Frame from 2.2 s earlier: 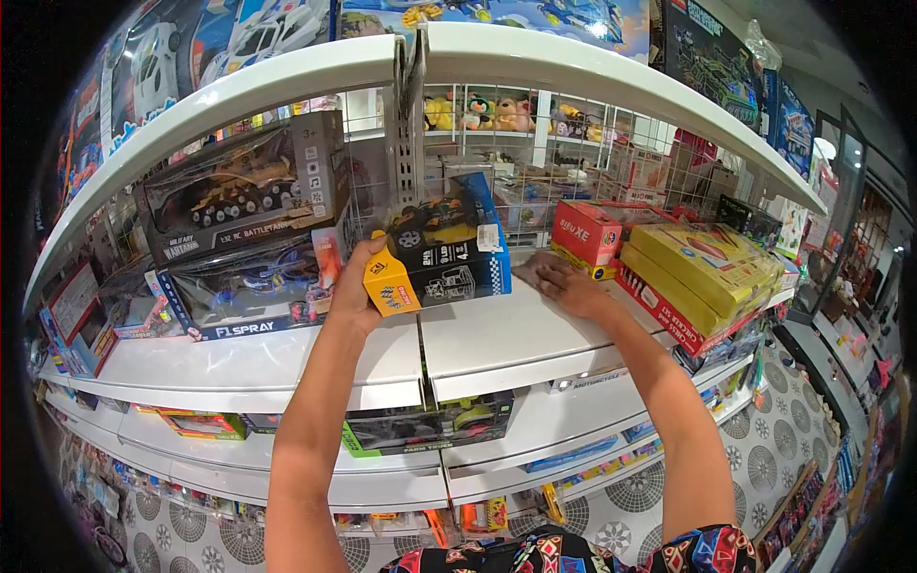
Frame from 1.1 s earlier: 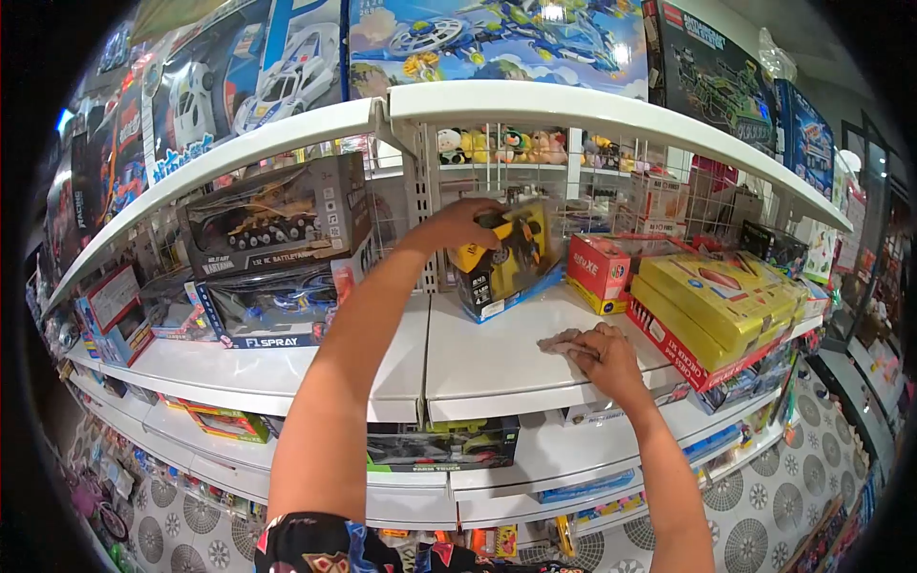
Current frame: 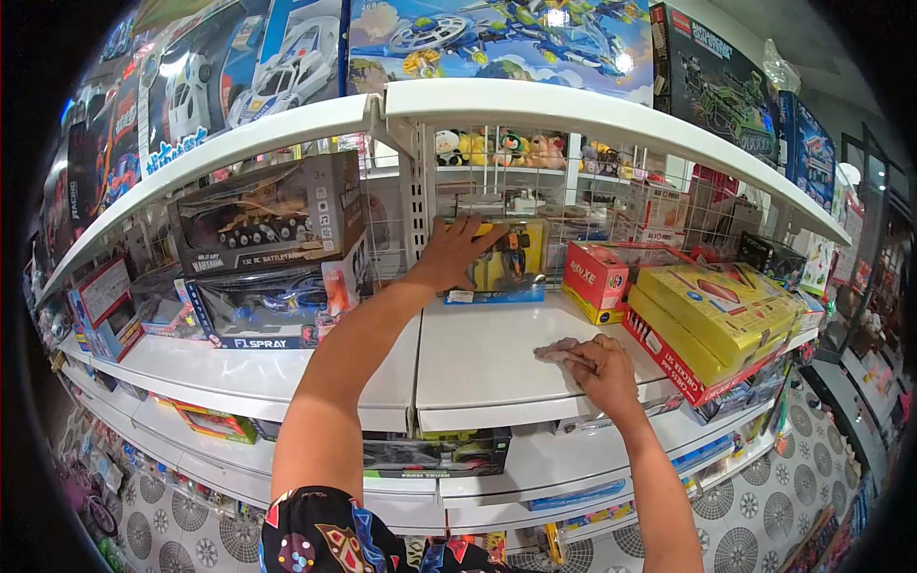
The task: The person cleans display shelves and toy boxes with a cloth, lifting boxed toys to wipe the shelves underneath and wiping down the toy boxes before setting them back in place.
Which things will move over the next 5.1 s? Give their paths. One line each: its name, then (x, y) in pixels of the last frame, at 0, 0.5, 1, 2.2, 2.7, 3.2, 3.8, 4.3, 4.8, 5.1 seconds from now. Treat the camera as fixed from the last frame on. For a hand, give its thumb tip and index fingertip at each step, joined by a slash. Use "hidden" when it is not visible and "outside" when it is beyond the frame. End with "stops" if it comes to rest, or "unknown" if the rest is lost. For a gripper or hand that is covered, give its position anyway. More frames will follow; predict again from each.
grey cleaning cloth: (559, 351) (561, 352) (560, 355) (568, 355) (595, 361) (598, 365) (595, 370) (597, 364) (597, 366) (591, 358)
left hand: (468, 286)/(505, 227) (462, 277)/(500, 228) (345, 249)/(313, 193) (399, 385)/(392, 316) (617, 371)/(609, 317) (617, 297)/(605, 255) (612, 290)/(599, 256) (609, 275)/(595, 260) (446, 220)/(424, 193) (216, 255)/(182, 245)
right hand: (574, 368)/(572, 354) (577, 368)/(575, 354) (574, 367)/(577, 356) (573, 370)/(578, 355) (593, 389)/(595, 375) (592, 390)/(601, 380) (598, 400)/(602, 384) (611, 383)/(615, 375) (610, 385)/(613, 375) (597, 366)/(599, 349)

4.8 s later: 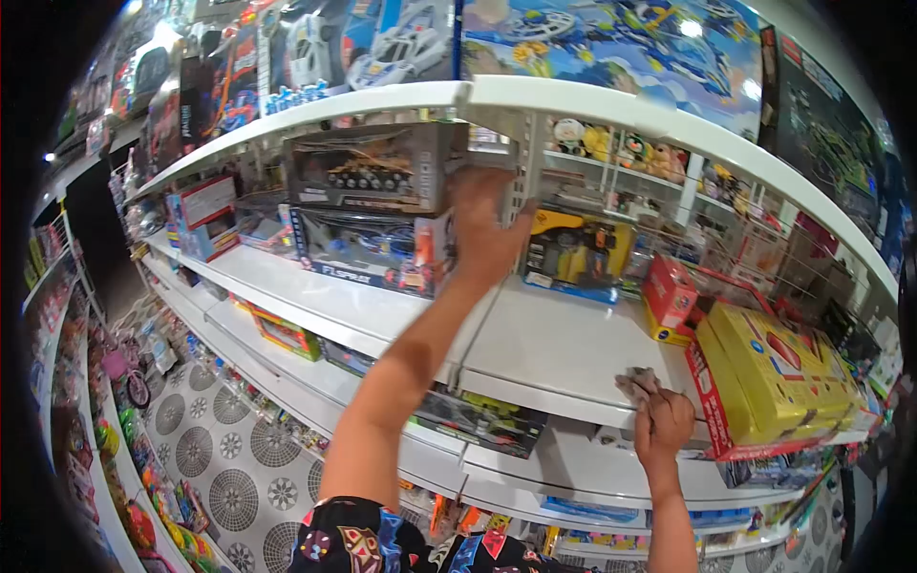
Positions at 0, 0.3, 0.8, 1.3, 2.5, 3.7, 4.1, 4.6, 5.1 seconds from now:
grey cleaning cloth: (639, 384) (637, 374) (453, 256) (421, 240) (419, 234) (407, 259) (562, 252) (606, 297) (595, 296)
left hand: (530, 204)/(513, 176) (321, 191)/(291, 177) (310, 187)/(298, 181) (304, 195)/(294, 187) (306, 191)/(290, 180) (302, 188)/(286, 183) (352, 234)/(335, 200) (539, 279)/(514, 238) (547, 283)/(528, 253)
right hand: (644, 407)/(651, 398) (640, 384)/(647, 368) (453, 237)/(474, 189) (406, 220)/(430, 183) (416, 211)/(445, 180) (405, 245)/(450, 185) (556, 232)/(591, 206) (613, 292)/(649, 275) (600, 289)/(615, 272)

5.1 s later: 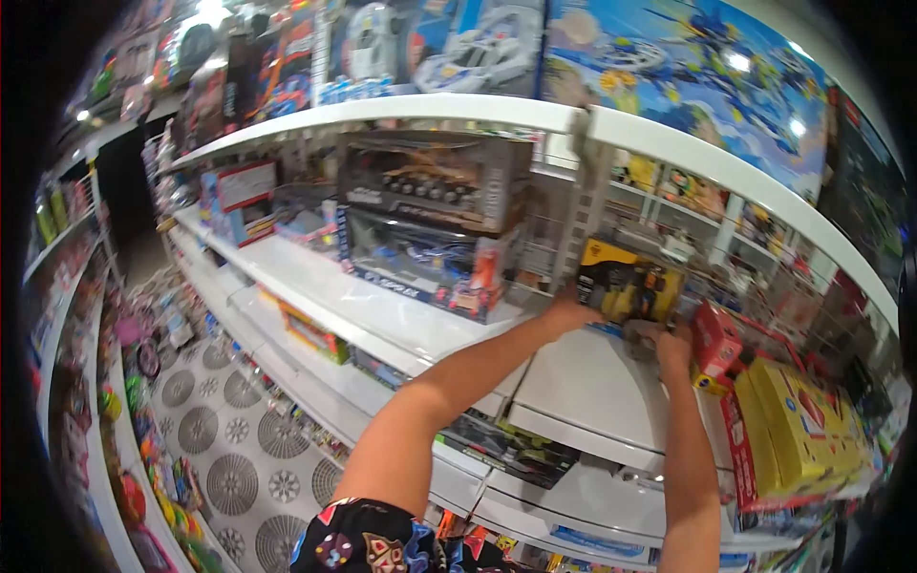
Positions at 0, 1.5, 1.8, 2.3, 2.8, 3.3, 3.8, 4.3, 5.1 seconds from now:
yellow and black RC car box: (628, 289) (348, 251) (294, 227) (299, 230) (293, 226) stops
grey cleaning cloth: (643, 337) (369, 343) (292, 287) (295, 282) (442, 240) (478, 243) (464, 274) (551, 410) (679, 455)
RC battle tank box: (430, 180) (430, 180) (430, 180) (430, 180) (430, 180) (431, 180) (410, 188) (475, 270) (620, 342)
left hand: (599, 319)/(581, 285) (300, 256)/(305, 244) (259, 232)/(267, 230) (266, 233)/(270, 221) (293, 219)/(291, 184) (350, 184)/(353, 164) (313, 203)/(306, 170) (335, 329)/(317, 241) (522, 366)/(489, 289)
right hand: (650, 331)/(665, 315) (370, 340)/(384, 268) (289, 276)/(310, 232) (294, 270)/(308, 245) (444, 250)/(464, 216) (474, 202)/(501, 183) (465, 233)/(501, 186) (560, 382)/(631, 321) (693, 420)/(717, 382)

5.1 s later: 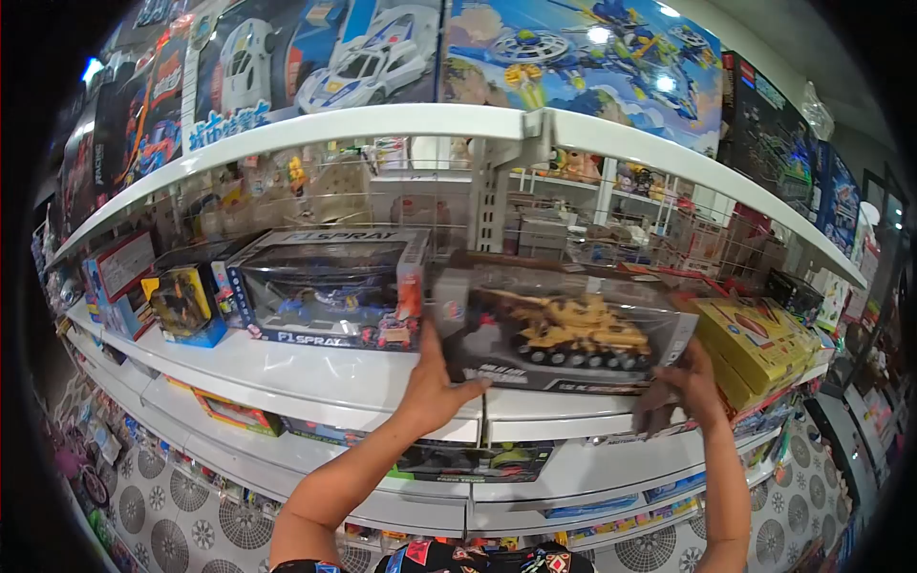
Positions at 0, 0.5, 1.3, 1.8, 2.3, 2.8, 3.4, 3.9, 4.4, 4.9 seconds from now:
grey cleaning cloth: (656, 407) (643, 387) (623, 370) (623, 369) (650, 364) (432, 377) (380, 416) (567, 424) (645, 419) (653, 421)
RC battle tank box: (563, 328) (549, 316) (549, 303) stops
left hand: (485, 384)/(423, 316) (475, 372)/(420, 306) (476, 355)/(428, 291) (386, 417)/(358, 386) (377, 424)/(354, 391) (379, 435)/(341, 386) (382, 436)/(351, 390) (375, 436)/(352, 397) (380, 424)/(361, 397) (475, 401)/(452, 378)
right hand: (658, 374)/(666, 334) (634, 352)/(650, 314) (620, 339)/(650, 313) (627, 351)/(641, 346) (651, 367)/(658, 361) (439, 387)/(429, 377) (401, 436)/(384, 414) (576, 442)/(574, 419) (649, 438)/(656, 418) (655, 439)/(662, 418)

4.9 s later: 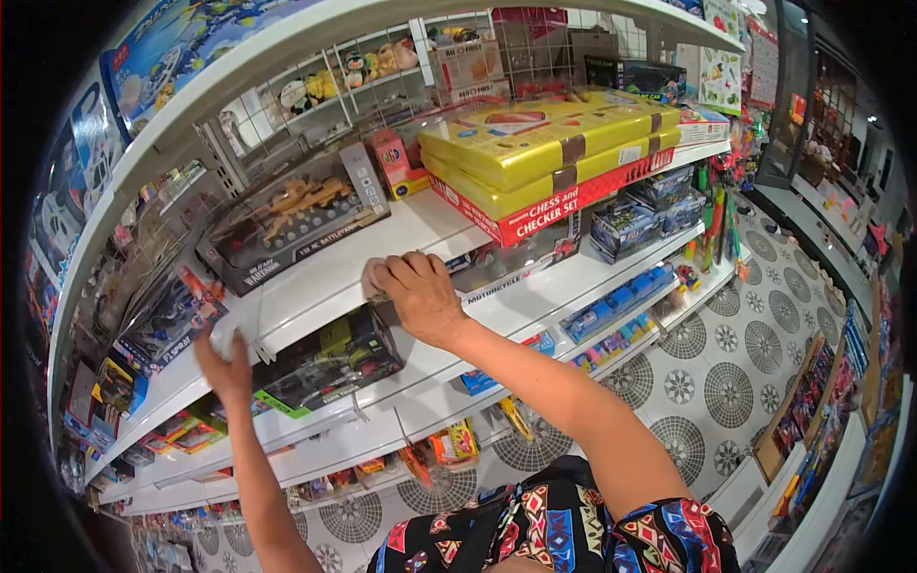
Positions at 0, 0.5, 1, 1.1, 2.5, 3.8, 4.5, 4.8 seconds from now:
grey cleaning cloth: (375, 278) (547, 279) (519, 295) (495, 301) hidden (561, 296) (523, 362) (592, 259)
left hand: (232, 332)/(210, 325) (286, 305)/(277, 299) (287, 302)/(277, 297) (287, 302)/(276, 297) (285, 307)/(271, 301) (285, 304)/(279, 299) stops
right hand: (396, 295)/(382, 271) (549, 285)/(548, 272) (513, 295)/(519, 282) (494, 313)/(491, 301) (406, 315)/(401, 299) (560, 314)/(558, 298) (525, 361)/(521, 360) (590, 268)/(588, 260)

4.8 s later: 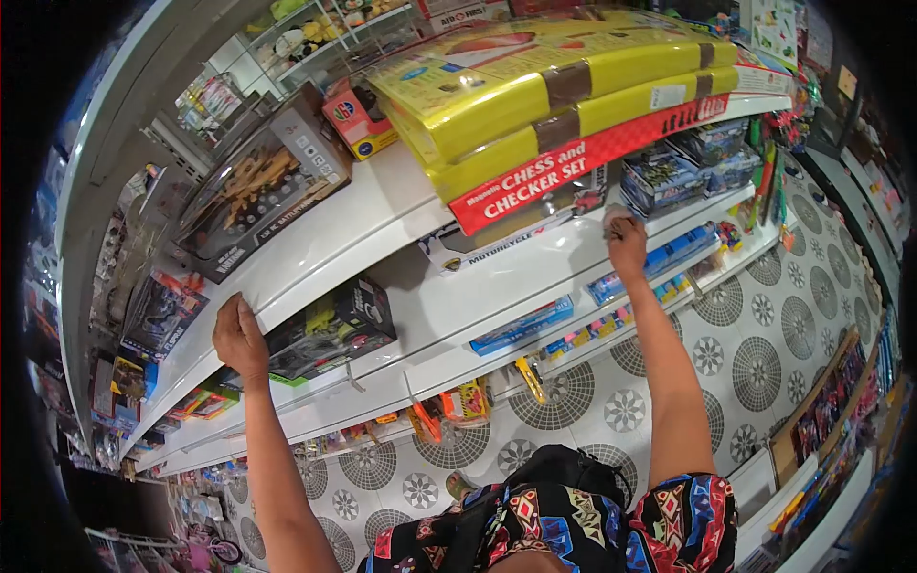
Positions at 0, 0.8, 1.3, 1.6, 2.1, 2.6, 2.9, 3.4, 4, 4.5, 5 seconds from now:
grey cleaning cloth: (618, 221) (439, 374) (553, 390) (570, 397) (572, 271) (561, 245) (588, 232) (602, 209) (593, 219) (595, 226) (598, 229)
RC motorcycle box: (516, 233) (516, 233) (516, 233) (516, 233) (516, 233) (516, 233) (516, 233) (538, 231) (514, 242) (499, 274) (500, 271)
left hand: (241, 304)/(239, 296) (239, 305)/(238, 296) (241, 304)/(239, 298) (241, 306)/(238, 299) (239, 302)/(233, 297) (240, 313)/(229, 302) (385, 351)/(373, 321) (438, 274)/(426, 263) (467, 286)/(450, 266) (471, 337)/(420, 305) (446, 322)/(384, 273)
right hand: (615, 231)/(613, 221) (443, 386)/(432, 384) (563, 375)/(561, 377) (580, 384)/(580, 387) (586, 265)/(588, 269) (554, 260)/(565, 240) (586, 244)/(592, 228) (593, 220)/(606, 189) (592, 223)/(599, 205) (598, 231)/(596, 215) (599, 233)/(593, 214)

